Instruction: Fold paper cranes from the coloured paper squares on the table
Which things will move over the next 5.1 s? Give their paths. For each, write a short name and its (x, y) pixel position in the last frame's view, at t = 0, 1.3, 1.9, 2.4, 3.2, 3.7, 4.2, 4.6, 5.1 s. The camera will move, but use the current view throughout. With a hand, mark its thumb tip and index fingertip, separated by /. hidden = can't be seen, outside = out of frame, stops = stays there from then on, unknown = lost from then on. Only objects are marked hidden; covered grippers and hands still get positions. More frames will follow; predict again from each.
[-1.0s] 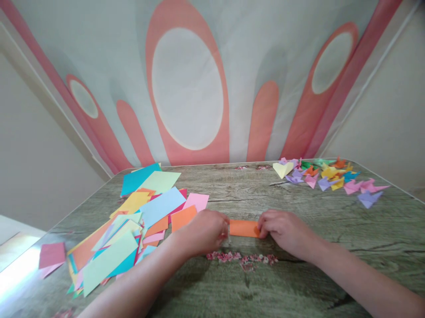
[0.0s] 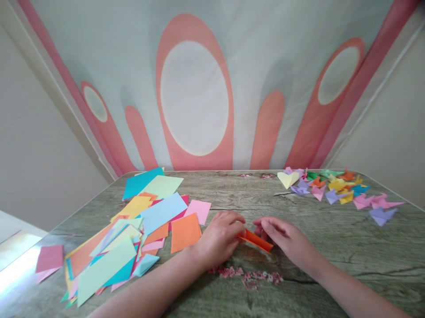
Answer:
orange origami paper: (255, 239) (253, 229) (249, 218) (250, 215) (252, 217) (252, 218) (251, 224) (251, 233) (249, 228)
left hand: (241, 238)/(246, 239) (238, 233)/(242, 233) (249, 229)/(246, 228) (248, 224)/(241, 226) (248, 220)/(233, 224) (249, 221)/(231, 221) (255, 239)/(251, 217) (255, 228)/(257, 239) (251, 222)/(254, 235)
right hand: (261, 225)/(253, 226) (263, 239)/(252, 234) (260, 234)/(250, 227) (262, 226)/(259, 236) (263, 222)/(266, 232) (263, 222)/(268, 233) (262, 222)/(267, 224) (257, 228)/(258, 220) (256, 227)/(256, 235)

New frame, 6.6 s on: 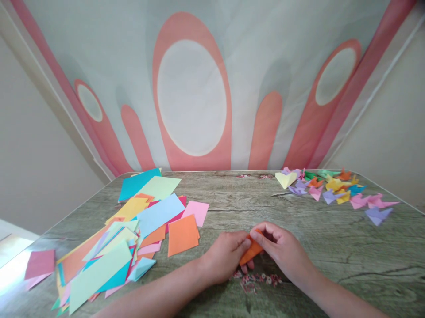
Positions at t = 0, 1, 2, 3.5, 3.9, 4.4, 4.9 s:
orange origami paper: (253, 248) (252, 248) (246, 233) (246, 230) (243, 229) (250, 233) (251, 229)
left hand: (255, 239)/(256, 256) (250, 237)/(248, 250) (244, 225)/(242, 233) (242, 224)/(240, 235) (239, 222)/(237, 232) (251, 243)/(245, 236) (251, 238)/(249, 235)
right hand: (252, 232)/(252, 241) (255, 230)/(251, 233) (251, 235)/(257, 244) (248, 238)/(253, 246) (249, 240)/(248, 241) (250, 243)/(248, 242) (252, 235)/(253, 239)

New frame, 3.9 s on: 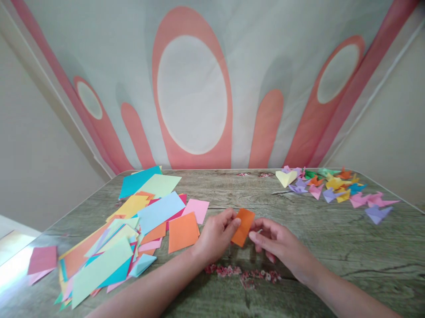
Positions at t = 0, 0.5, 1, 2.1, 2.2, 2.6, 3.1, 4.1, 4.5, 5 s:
orange origami paper: (243, 227) (250, 230) (251, 226) (247, 222) (249, 223) (251, 229) (248, 223) (251, 214) stops
left hand: (240, 220)/(237, 230) (251, 240)/(246, 233) (251, 236)/(249, 233) (243, 224)/(241, 223) (243, 225)/(242, 225) (255, 234)/(248, 216) (239, 218)/(234, 198) (246, 225)/(243, 224) (244, 221)/(234, 225) (245, 221)/(232, 224)
right hand: (249, 237)/(248, 238) (250, 240)/(248, 239) (252, 233)/(253, 237) (262, 220)/(258, 223) (260, 223)/(255, 223) (253, 232)/(250, 232) (262, 219)/(264, 219) (259, 226)/(252, 226) (260, 222)/(260, 224) (262, 219)/(264, 215)

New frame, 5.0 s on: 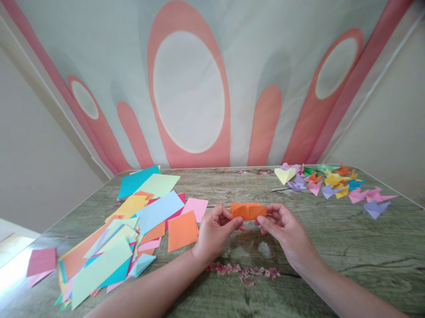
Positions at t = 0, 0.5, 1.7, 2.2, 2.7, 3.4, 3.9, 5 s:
orange origami paper: (248, 211) (249, 214) (248, 224) (249, 219) (250, 217) (245, 224) (247, 219) (248, 231)
left hand: (243, 219)/(231, 222) (244, 219)/(241, 218) (248, 226)/(247, 231) (251, 225)/(249, 230) (250, 225)/(248, 227) (251, 235)/(251, 233) (250, 228)/(253, 233) (251, 237)/(255, 245)
right hand: (260, 216)/(262, 212) (256, 218)/(256, 221) (252, 227)/(252, 231) (253, 223)/(253, 228) (253, 223)/(252, 227) (251, 231)/(252, 233) (251, 226)/(256, 236) (249, 231)/(250, 234)

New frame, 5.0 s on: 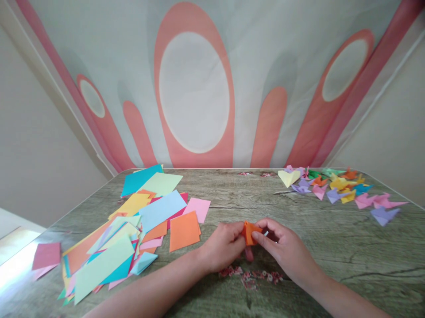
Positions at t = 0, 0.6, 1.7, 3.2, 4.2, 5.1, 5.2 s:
orange origami paper: (251, 233) (252, 235) (254, 241) (253, 244) (252, 229) (250, 236) (250, 237)
left hand: (254, 239)/(258, 248) (249, 230)/(252, 244) (249, 234)/(252, 246) (252, 234)/(253, 246) (255, 228)/(250, 232) (251, 233)/(252, 237) (252, 235)/(250, 235)

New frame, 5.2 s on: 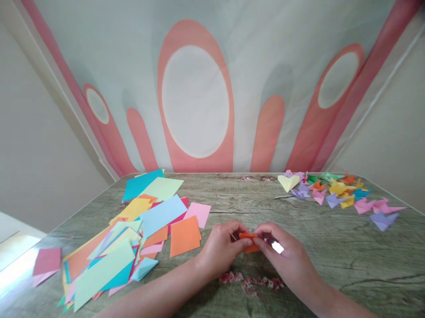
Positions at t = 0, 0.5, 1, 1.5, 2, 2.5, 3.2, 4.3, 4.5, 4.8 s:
orange origami paper: (250, 242) (249, 238) (247, 238) (250, 235) (250, 234) (254, 238) (258, 248) (249, 232) stops
left hand: (252, 240)/(251, 240) (252, 239)/(251, 243) (253, 242)/(251, 248) (252, 236)/(250, 241) (252, 234)/(251, 239) (249, 236)/(251, 244) (258, 242)/(251, 251) (258, 239)/(253, 244) stops
right hand: (256, 238)/(255, 238) (255, 239)/(254, 236) (254, 237)/(253, 240) (257, 231)/(256, 236) (256, 234)/(255, 243) (256, 234)/(256, 242) (256, 234)/(255, 244) (255, 234)/(254, 244) (257, 234)/(258, 246) (259, 231)/(261, 247)

